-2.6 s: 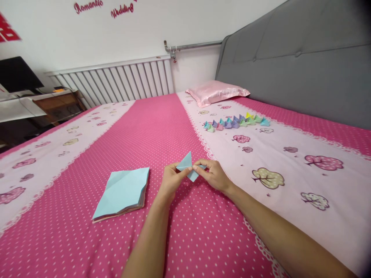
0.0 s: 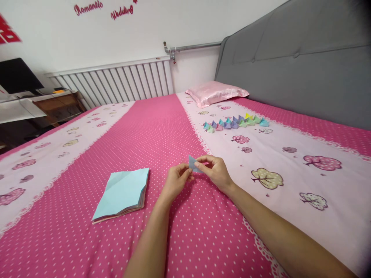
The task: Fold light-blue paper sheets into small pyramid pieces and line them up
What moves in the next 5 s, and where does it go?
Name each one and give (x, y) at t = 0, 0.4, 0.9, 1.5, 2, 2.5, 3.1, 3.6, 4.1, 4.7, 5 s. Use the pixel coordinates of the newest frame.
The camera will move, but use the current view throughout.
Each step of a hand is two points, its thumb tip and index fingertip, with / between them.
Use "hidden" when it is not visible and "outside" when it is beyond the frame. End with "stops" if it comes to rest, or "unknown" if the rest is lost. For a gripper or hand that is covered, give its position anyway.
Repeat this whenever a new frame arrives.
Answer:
light-blue folded paper piece: (193, 164) (198, 173) (189, 166) (189, 164) (198, 171) (197, 173) (189, 164) (195, 169) (196, 171) (189, 164) (190, 166)
left hand: (194, 169)/(197, 170) (193, 171)/(193, 177) (186, 165)/(188, 168) (186, 164)/(188, 167) (194, 167)/(197, 172) (203, 172)/(205, 176) (195, 171)/(197, 163) (201, 171)/(204, 171) (205, 178)/(203, 182) (198, 170)/(196, 173) (195, 166)/(195, 169)
right hand: (196, 163)/(195, 163) (197, 162)/(197, 164) (195, 164)/(193, 160) (194, 168)/(191, 160) (194, 170)/(190, 163) (199, 168)/(190, 165) (193, 167)/(186, 160) (194, 164)/(193, 167) (196, 161)/(198, 168) (195, 162)/(194, 164) (194, 164)/(197, 168)

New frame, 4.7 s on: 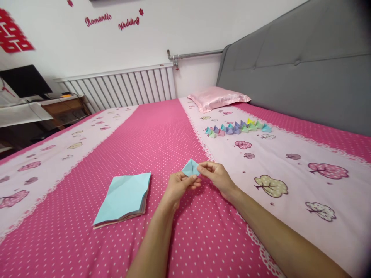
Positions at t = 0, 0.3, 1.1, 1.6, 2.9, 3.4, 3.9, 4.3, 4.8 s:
light-blue folded paper piece: (191, 169) (193, 171) (195, 180) stops
left hand: (201, 176)/(199, 178) (197, 172)/(197, 175) (190, 180)/(189, 175) (190, 181)/(192, 180) (190, 186)/(195, 184) (187, 179)/(189, 180) (190, 179)/(189, 180) (188, 182)/(189, 181) (182, 183)/(187, 181)
right hand: (197, 168)/(197, 169) (197, 170)/(199, 174) (199, 181)/(199, 177) (197, 179)/(198, 180) (200, 182)/(197, 180) (200, 178)/(198, 176) (196, 178)/(196, 177) (199, 180)/(196, 177) (206, 182)/(194, 175)

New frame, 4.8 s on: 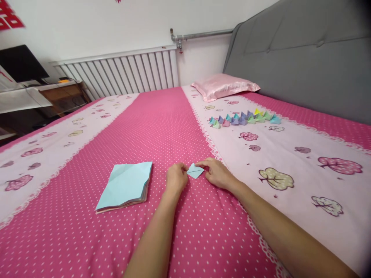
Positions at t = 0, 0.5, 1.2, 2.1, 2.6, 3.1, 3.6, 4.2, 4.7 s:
light-blue folded paper piece: (195, 171) (195, 163) (198, 166) (197, 160) (197, 163) (195, 162) (195, 160) (199, 164) (199, 157)
left hand: (183, 173)/(189, 171) (187, 172)/(192, 165) (196, 166)/(196, 165) (196, 162)/(195, 163) (199, 164)/(198, 163) (196, 163)/(196, 162) (195, 161)/(194, 159) (195, 165)/(197, 164) (199, 162)/(198, 155)
right hand: (207, 172)/(195, 165) (201, 164)/(192, 163) (200, 165)/(195, 162) (198, 163)/(199, 160) (201, 163)/(199, 162) (201, 163)/(199, 160) (201, 163)/(198, 153) (200, 163)/(199, 163) (204, 157)/(203, 156)

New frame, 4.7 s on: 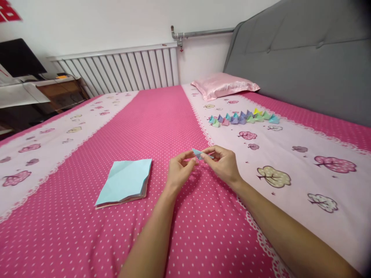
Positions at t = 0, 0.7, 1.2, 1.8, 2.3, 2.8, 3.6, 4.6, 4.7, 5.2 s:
left hand: (198, 159)/(197, 152) (197, 155)/(200, 154) (198, 158)/(203, 159) (195, 158)/(192, 148) (204, 163)/(202, 160) (205, 166)/(201, 170) (208, 168)/(203, 172) (203, 161)/(200, 163) (203, 161)/(200, 164) (194, 160)/(195, 158)
right hand: (203, 154)/(202, 153) (198, 160)/(196, 155) (199, 160)/(195, 154) (204, 162)/(193, 155) (200, 158)/(202, 143) (201, 156)/(202, 158) (201, 154)/(202, 160) (199, 157)/(198, 151) (200, 157)/(198, 150) (198, 161)/(196, 160)

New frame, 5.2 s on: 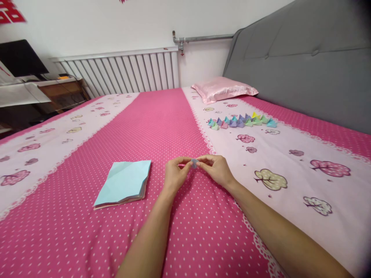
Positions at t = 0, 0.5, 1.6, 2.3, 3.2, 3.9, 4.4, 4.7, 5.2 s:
left hand: (193, 162)/(194, 160) (193, 164)/(195, 164) (186, 165)/(188, 165) (183, 168)/(187, 167) (188, 171)/(193, 171) (194, 168)/(193, 168) (191, 170)/(194, 169) stops
right hand: (197, 163)/(195, 162) (197, 163)/(194, 163) (199, 163)/(197, 164) (202, 166)/(201, 168) (200, 167)/(197, 166) (199, 165)/(197, 164) (199, 168)/(195, 167) stops

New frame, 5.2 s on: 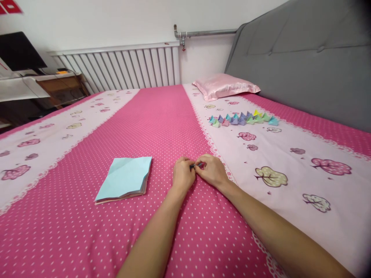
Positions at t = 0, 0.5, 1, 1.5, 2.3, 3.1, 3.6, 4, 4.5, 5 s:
light-blue folded paper piece: (194, 166) (192, 155) (193, 158) (193, 160) (193, 159) (196, 159) (197, 158) (191, 158) (189, 160) (221, 133)
left hand: (192, 168)/(197, 165) (196, 156)/(192, 145) (193, 157)/(196, 149) (195, 159)/(197, 153) (194, 158)/(195, 152) (200, 162)/(201, 151) (202, 163)/(202, 151) (192, 161)/(191, 150) (180, 154)/(189, 150) (185, 150)/(189, 152)
right hand: (197, 166)/(195, 166) (198, 157)/(197, 159) (196, 162)/(193, 159) (194, 164)/(192, 155) (194, 163)/(193, 160) (199, 160)/(200, 165) (200, 160)/(200, 165) (192, 166)/(195, 156) (193, 165)/(192, 163) (225, 137)/(225, 139)

